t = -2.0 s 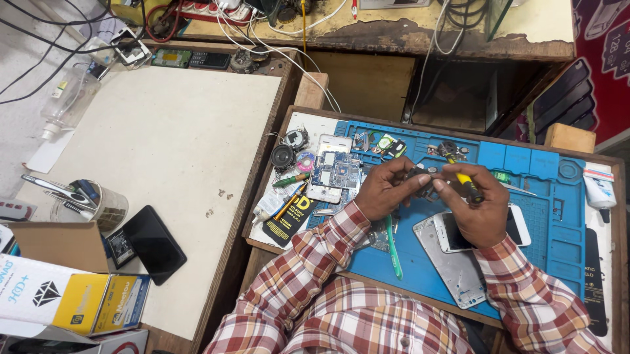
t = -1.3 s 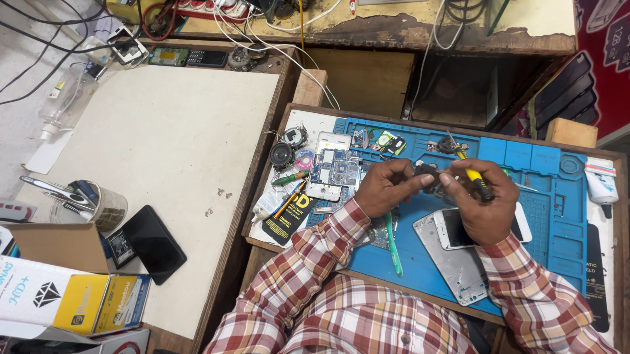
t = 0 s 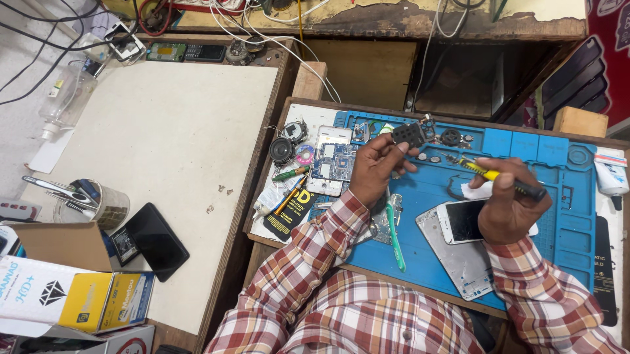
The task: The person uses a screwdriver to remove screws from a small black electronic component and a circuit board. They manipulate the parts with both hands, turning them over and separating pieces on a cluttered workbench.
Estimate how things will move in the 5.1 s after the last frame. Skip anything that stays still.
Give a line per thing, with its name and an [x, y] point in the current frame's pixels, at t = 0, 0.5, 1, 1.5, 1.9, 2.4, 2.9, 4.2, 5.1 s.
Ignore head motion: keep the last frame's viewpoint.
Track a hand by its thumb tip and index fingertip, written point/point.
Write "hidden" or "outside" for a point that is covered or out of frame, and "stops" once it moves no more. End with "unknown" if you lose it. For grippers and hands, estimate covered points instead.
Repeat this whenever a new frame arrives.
yellow and black screwdriver: [494, 177] [454, 184] [455, 184] [456, 183] [454, 185] [458, 178] [450, 183] [445, 185] [445, 186]
keypad phone circuit board: [411, 134] [426, 145] [423, 143] [422, 142] [415, 140] [408, 139] [409, 129] stops
left hand: [404, 147]/[410, 142] [413, 157]/[421, 152] [407, 150]/[421, 149] [404, 149]/[418, 151] [399, 145]/[410, 147] [397, 144]/[404, 147] [396, 142]/[408, 139] [398, 144]/[410, 139] [399, 145]/[408, 146]
right hand: [501, 174]/[480, 166] [443, 183]/[442, 166] [445, 181]/[443, 166] [445, 180]/[443, 166] [444, 182]/[441, 169] [446, 178]/[446, 163] [440, 183]/[439, 166] [436, 183]/[434, 168] [435, 183]/[433, 167]

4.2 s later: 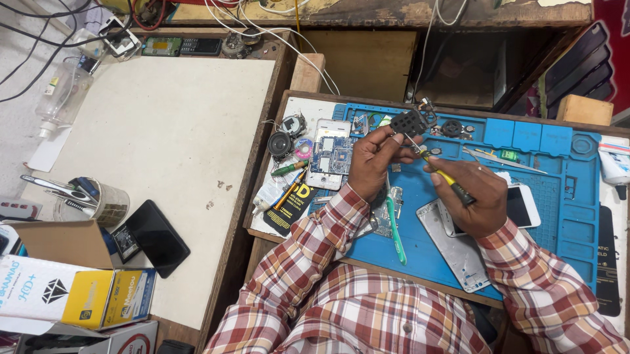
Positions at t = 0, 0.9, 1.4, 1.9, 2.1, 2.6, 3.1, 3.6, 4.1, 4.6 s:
yellow and black screwdriver: [445, 177] [445, 178] [447, 176] [448, 177] [452, 179] [454, 174] [454, 176] [454, 178] [445, 182] [468, 171]
keypad phone circuit board: [411, 122] [412, 123] [411, 122] [412, 123] [408, 121] [413, 126] [414, 128] [417, 130] [421, 130] [409, 123]
right hand: [436, 176]/[434, 160] [435, 175]/[433, 159] [435, 175]/[433, 159] [436, 174]/[434, 160] [440, 174]/[438, 160] [442, 172]/[442, 156] [441, 173]/[442, 157] [440, 175]/[440, 158] [432, 179]/[433, 162] [456, 166]/[458, 150]

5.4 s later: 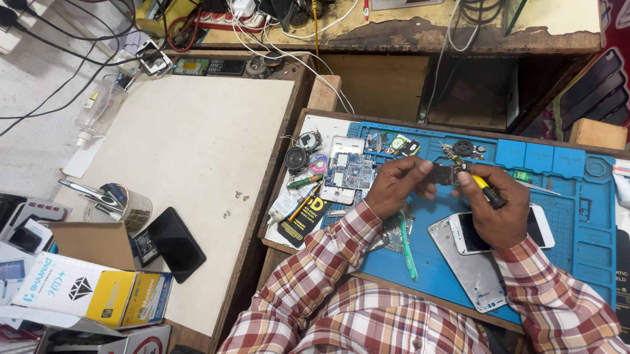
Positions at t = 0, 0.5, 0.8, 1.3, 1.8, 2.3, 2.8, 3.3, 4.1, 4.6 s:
yellow and black screwdriver: [477, 181] [473, 185] [473, 185] [475, 185] [477, 182] [478, 177] [466, 180] stops
keypad phone circuit board: [440, 174] [435, 177] [434, 175] [442, 178] [443, 178] [441, 179] [438, 182] [439, 185] [429, 175] [425, 173]
left hand: [423, 165]/[433, 177] [418, 157]/[432, 170] [420, 159]/[431, 161] [432, 173]/[433, 166] [432, 176]/[436, 169] [429, 171]/[431, 169] [425, 170]/[428, 168] [428, 173]/[428, 174] [419, 163]/[414, 170] [419, 161]/[419, 169]
right hand: [462, 179]/[462, 173] [457, 183]/[458, 178] [456, 184]/[457, 178] [459, 183]/[459, 177] [462, 181]/[459, 174] [463, 179]/[462, 163] [444, 191]/[453, 163] [433, 204]/[446, 171] [436, 202]/[445, 173] [447, 190]/[449, 174]

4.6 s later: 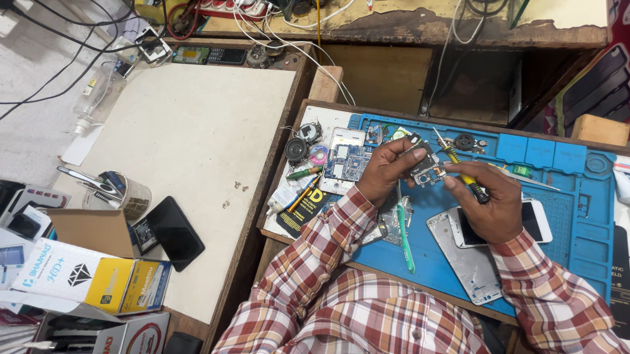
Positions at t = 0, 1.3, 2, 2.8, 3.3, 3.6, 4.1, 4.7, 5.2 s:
yellow and black screwdriver: [465, 176] [471, 164] [477, 171] [479, 162] [500, 174] [480, 179] [473, 179] [462, 186] [467, 184]
keypad phone circuit board: [425, 165] [436, 165] [446, 162] [440, 157] [427, 147] [430, 152] [427, 150] [428, 145] [429, 144]
left hand: [420, 153]/[419, 162] [435, 178]/[435, 137] [431, 184]/[429, 169] [427, 166]/[425, 133] [415, 153]/[415, 138] [419, 156]/[417, 147] stops
right hand: [447, 183]/[449, 167] [456, 179]/[459, 170] [462, 183]/[461, 179] [466, 174]/[462, 163] [488, 173]/[483, 167] [469, 178]/[471, 167] [460, 177]/[464, 164] [448, 184]/[452, 168] [454, 180]/[457, 167]

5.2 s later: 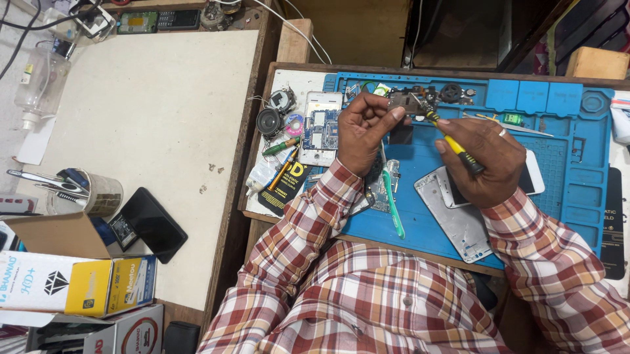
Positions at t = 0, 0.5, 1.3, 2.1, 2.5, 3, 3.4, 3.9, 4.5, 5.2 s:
yellow and black screwdriver: [453, 145] [454, 143] [455, 148] [450, 144] [456, 140] [461, 142] [469, 138] [463, 142] [461, 141] [491, 124]
keypad phone circuit board: [409, 101] [407, 97] [405, 90] [419, 102] [415, 99] [421, 106] [417, 107] [418, 107] [408, 98] [375, 75]
left hand: [398, 113]/[391, 106] [394, 109]/[388, 105] [394, 108]/[388, 97] [403, 123]/[401, 103] [402, 121]/[399, 99] [406, 122]/[405, 100] [404, 119]/[405, 98] [402, 116]/[403, 104] [392, 107]/[391, 101] [358, 87]/[357, 83]
right hand: [438, 142]/[441, 126] [440, 140]/[443, 124] [441, 144]/[443, 131] [437, 146]/[436, 131] [445, 142]/[442, 127] [448, 141]/[446, 127] [455, 137]/[455, 120] [448, 141]/[451, 123] [448, 140]/[451, 122] [474, 116]/[474, 109]

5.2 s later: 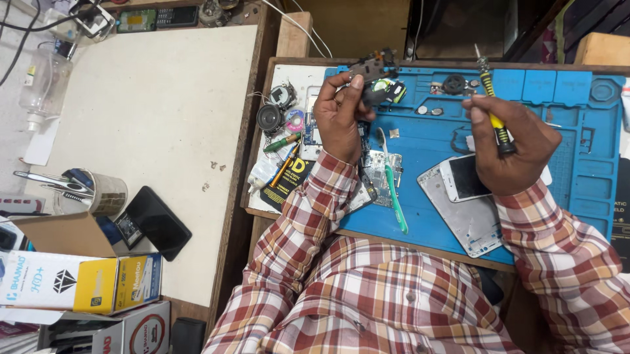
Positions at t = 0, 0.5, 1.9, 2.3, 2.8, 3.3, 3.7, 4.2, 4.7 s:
yellow and black screwdriver: [494, 116] [525, 102] [523, 100] [510, 100] [468, 123] [456, 121] [457, 128] [456, 120] [462, 120]
keypad phone circuit board: [374, 68] [377, 133] [419, 111] stops
small black electronic component: [351, 87] [351, 87] [345, 98] [364, 98] [426, 131] [420, 133] [418, 135] [418, 130] [421, 126]
left hand: [357, 80]/[356, 76] [374, 121]/[372, 119] [352, 115]/[350, 90] [371, 101]/[366, 99] [409, 132]/[417, 127] [402, 136]/[405, 123] [400, 139]/[402, 126] [399, 134]/[401, 118] [403, 137]/[402, 124]
right hand: [476, 108]/[476, 101] [507, 101]/[499, 88] [504, 103]/[495, 92] [482, 108]/[479, 97] [441, 132]/[443, 121] [432, 143]/[433, 123] [428, 151]/[429, 124] [430, 143]/[431, 126] [438, 131]/[435, 117]

